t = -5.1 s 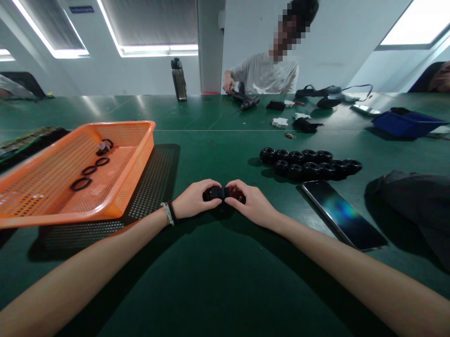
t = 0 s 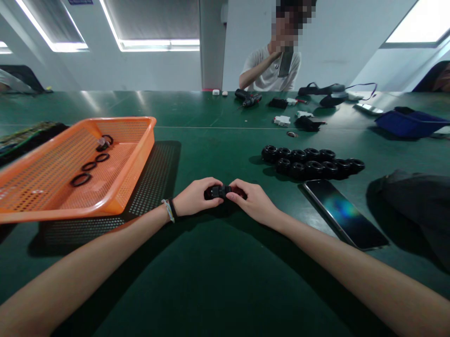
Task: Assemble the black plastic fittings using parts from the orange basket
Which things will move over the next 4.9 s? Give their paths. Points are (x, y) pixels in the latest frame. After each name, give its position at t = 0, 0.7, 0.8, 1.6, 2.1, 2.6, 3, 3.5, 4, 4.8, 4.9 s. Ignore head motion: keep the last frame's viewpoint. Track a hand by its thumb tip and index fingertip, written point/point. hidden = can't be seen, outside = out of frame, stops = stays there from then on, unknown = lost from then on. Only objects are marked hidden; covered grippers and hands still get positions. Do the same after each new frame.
right hand: (226, 194)/(230, 197) (228, 197)/(226, 189) stops

